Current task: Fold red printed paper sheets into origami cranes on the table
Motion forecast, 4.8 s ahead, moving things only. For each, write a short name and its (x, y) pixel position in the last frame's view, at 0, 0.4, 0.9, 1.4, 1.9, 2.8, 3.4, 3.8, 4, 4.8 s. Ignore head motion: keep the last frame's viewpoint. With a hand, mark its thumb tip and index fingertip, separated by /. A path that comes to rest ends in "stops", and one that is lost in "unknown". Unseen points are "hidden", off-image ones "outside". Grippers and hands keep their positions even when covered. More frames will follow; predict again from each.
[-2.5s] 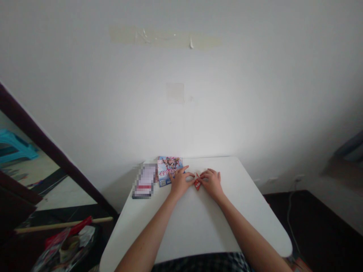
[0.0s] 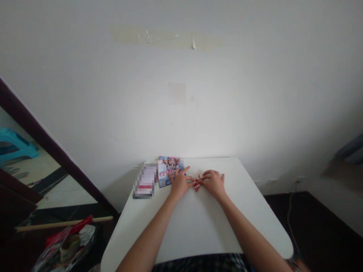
left hand: (195, 182)/(195, 181) (195, 183)/(195, 182) (195, 183)/(195, 182) (195, 182)/(195, 182) (195, 182)/(195, 182) (196, 183)/(195, 182) (195, 182)/(195, 182) (196, 183)/(195, 183) (195, 180)/(194, 182) (196, 180)/(195, 171)

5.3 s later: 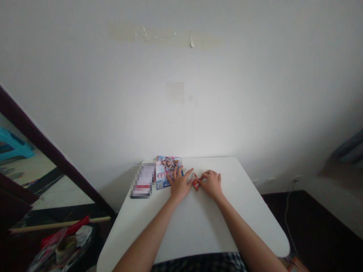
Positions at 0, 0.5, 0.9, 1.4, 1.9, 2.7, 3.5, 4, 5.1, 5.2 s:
red printed origami crane: (196, 184) (196, 183) (196, 183) (196, 183) (196, 183) (197, 182) (200, 177) (201, 180) (199, 179) (199, 179)
left hand: (192, 180)/(193, 169) (192, 180)/(190, 169) (193, 180)/(189, 168) (192, 180)/(188, 168) (192, 180)/(188, 171) (192, 180)/(189, 174) (192, 178)/(189, 173) (192, 178)/(191, 174) (194, 179)/(195, 176) (194, 179)/(195, 176)
right hand: (199, 179)/(200, 181) (197, 179)/(199, 180) (197, 180)/(199, 180) (197, 180)/(199, 178) (199, 179)/(199, 177) (199, 180)/(197, 174) (203, 171)/(201, 172) (203, 173)/(201, 173) (198, 176)/(197, 175) (198, 176)/(197, 176)

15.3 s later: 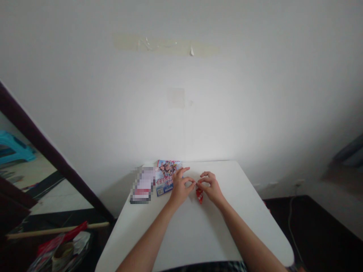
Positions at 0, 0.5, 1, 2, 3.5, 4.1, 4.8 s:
red printed origami crane: (200, 193) (199, 190) (198, 190) (197, 188) (198, 186) (196, 182) (199, 183)
left hand: (194, 182)/(194, 184) (194, 181)/(194, 183) (194, 181)/(194, 182) (194, 181)/(194, 183) (193, 182)/(193, 184) (191, 179)/(190, 181) (189, 180)/(191, 175)
right hand: (197, 183)/(197, 184) (197, 181)/(198, 181) (197, 181)/(197, 182) (197, 179)/(198, 180) (197, 179)/(198, 176) (197, 181)/(198, 185) (202, 181)/(200, 184)

